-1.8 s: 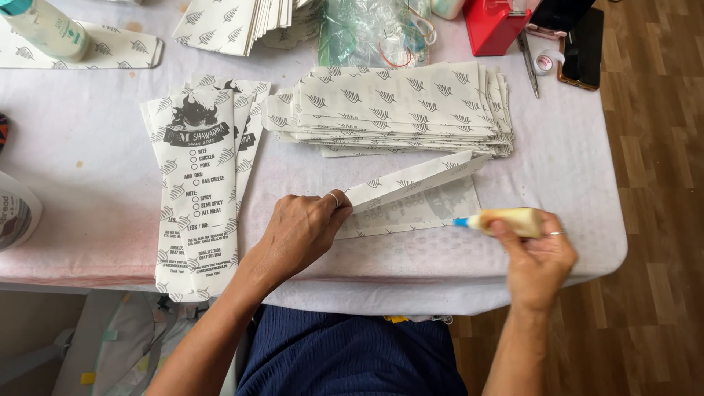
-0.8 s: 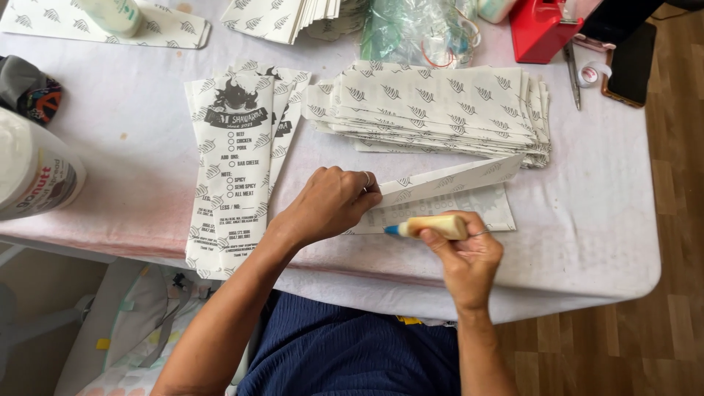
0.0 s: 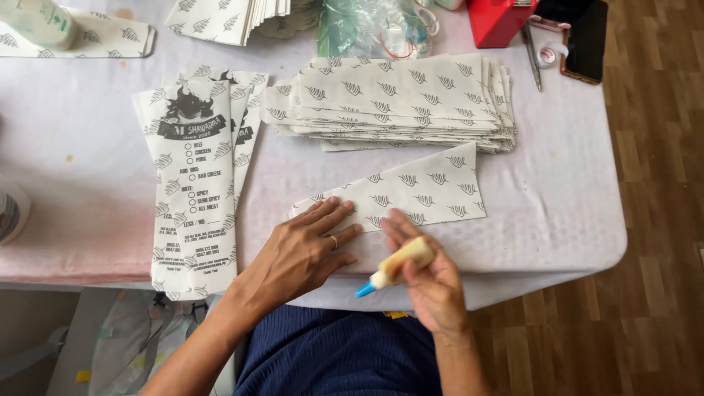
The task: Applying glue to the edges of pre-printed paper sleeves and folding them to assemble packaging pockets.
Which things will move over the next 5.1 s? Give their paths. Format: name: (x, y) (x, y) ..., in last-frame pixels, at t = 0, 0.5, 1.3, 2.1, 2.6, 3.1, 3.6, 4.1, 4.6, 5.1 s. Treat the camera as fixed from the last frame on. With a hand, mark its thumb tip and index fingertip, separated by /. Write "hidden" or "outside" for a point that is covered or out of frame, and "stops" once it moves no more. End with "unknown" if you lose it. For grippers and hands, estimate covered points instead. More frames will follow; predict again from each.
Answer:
glue bottle with blue nozzle: (400, 262) (455, 253) (540, 246) (537, 251) (537, 249) (542, 252) (503, 228) (524, 215) (420, 228) (337, 242)
printed paper sleeve: (394, 198) (394, 195) (380, 235) (202, 187) stops
printed paper sleeve: (391, 88) (391, 88) (391, 88) (396, 88) (382, 127) (385, 205) (386, 203) (385, 207) (377, 209) (374, 205)
left hand: (354, 257)/(358, 225) (352, 257)/(360, 225) (342, 272)/(373, 246) (387, 127)/(388, 82) (361, 182)/(356, 141) (350, 235)/(368, 217) (357, 226)/(362, 221) (349, 217)/(347, 214) (350, 207)/(347, 205) (352, 211)/(345, 208)
right hand: (405, 262)/(398, 224) (462, 252)/(452, 222) (554, 244)/(544, 219) (552, 249)/(542, 222) (551, 247)/(541, 220) (557, 249)/(538, 232) (493, 231)/(518, 219) (516, 211)/(539, 204) (406, 232)/(421, 218) (334, 249)/(344, 233)

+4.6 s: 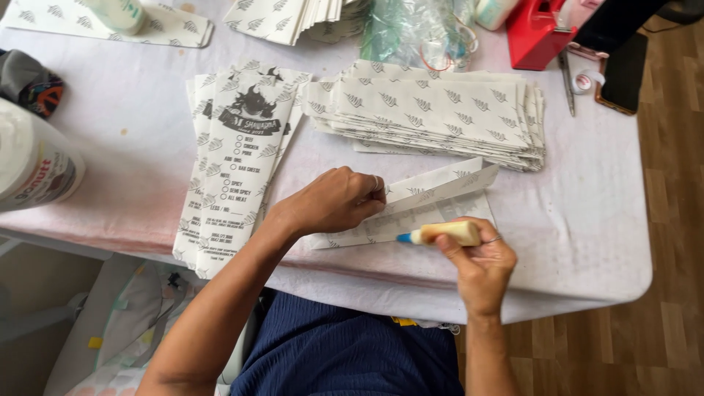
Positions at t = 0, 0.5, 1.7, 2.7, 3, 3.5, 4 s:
glue bottle with blue nozzle: (444, 233) (361, 237) (505, 264) (552, 271) (552, 273) (513, 285) (556, 275)
printed paper sleeve: (405, 209) (403, 205) (407, 208) (229, 166) stops
printed paper sleeve: (427, 101) (427, 101) (427, 101) (429, 102) (426, 129) (412, 216) (416, 215)
left hand: (379, 204)/(375, 203) (379, 209)/(372, 206) (361, 277)/(329, 210) (360, 126)/(366, 91) (387, 152)/(395, 144) (365, 234)/(383, 218) (360, 208)/(364, 225)
right hand: (430, 236)/(446, 224) (359, 243)/(369, 229) (516, 262)/(507, 233) (566, 270)/(559, 243) (566, 271)/(560, 244) (520, 283)/(502, 271) (547, 271)/(562, 268)

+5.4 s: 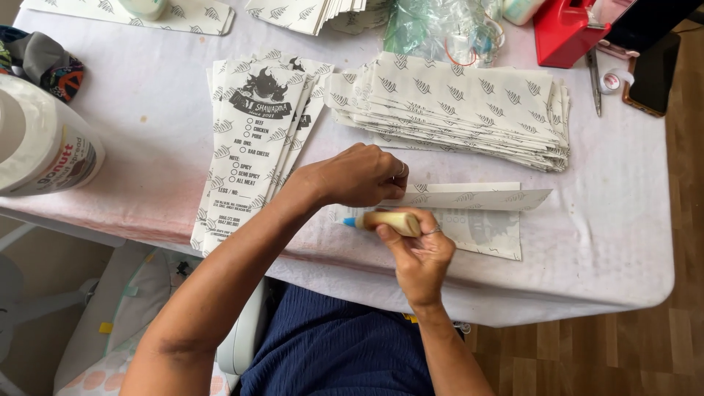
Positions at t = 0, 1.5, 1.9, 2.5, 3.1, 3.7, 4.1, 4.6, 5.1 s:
glue bottle with blue nozzle: (387, 222) (577, 250) (577, 250) (577, 250) (577, 250) (577, 250) (577, 250) (574, 243) (582, 264)
printed paper sleeve: (435, 215) (431, 212) (434, 211) (435, 211) (433, 213) (417, 227) (262, 161) stops
printed paper sleeve: (453, 97) (453, 97) (453, 97) (453, 97) (453, 97) (453, 97) (457, 99) (446, 209) (445, 208)
left hand: (404, 196)/(395, 194) (393, 230)/(399, 230) (394, 227)/(399, 231) (392, 236)/(422, 228) (352, 251)/(343, 216) (375, 251)/(382, 216) (242, 173)/(224, 145) (401, 238)/(405, 219) (397, 208)/(388, 218)
right hand: (373, 222)/(386, 214) (490, 251)/(489, 247) (495, 247)/(493, 247) (476, 256)/(480, 233) (492, 287)/(508, 257) (546, 212)/(549, 200) (486, 141)/(483, 125) (567, 245)/(581, 229) (574, 270)/(601, 256)

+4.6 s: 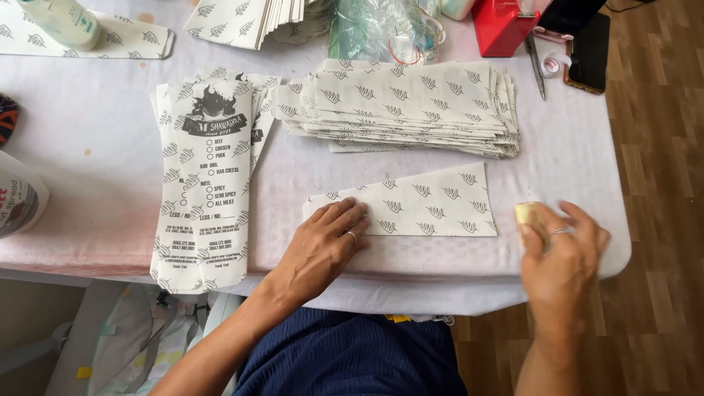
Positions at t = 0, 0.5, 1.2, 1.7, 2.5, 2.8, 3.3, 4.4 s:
glue bottle with blue nozzle: (532, 223) (537, 243) (550, 237) (450, 231) (410, 272) (482, 266) (555, 239) (544, 230)
printed paper sleeve: (405, 206) (404, 205) (407, 206) (403, 206) (404, 207) (403, 206) (408, 207) (233, 194)
printed paper sleeve: (401, 92) (401, 92) (401, 92) (401, 92) (401, 92) (401, 92) (401, 92) (393, 203)
left hand: (366, 240)/(368, 220) (358, 211)/(350, 221) (356, 208)/(352, 208) (354, 200)/(349, 202) (358, 257)/(368, 237) (359, 254)/(368, 238) (372, 269)/(373, 238) (327, 224)/(331, 206)
right hand: (527, 226)/(536, 209) (531, 250)/(554, 233) (543, 233)/(563, 229) (434, 233)/(454, 222) (413, 275)/(413, 248) (490, 267)/(484, 246) (549, 232)/(571, 209) (444, 238)/(446, 224)

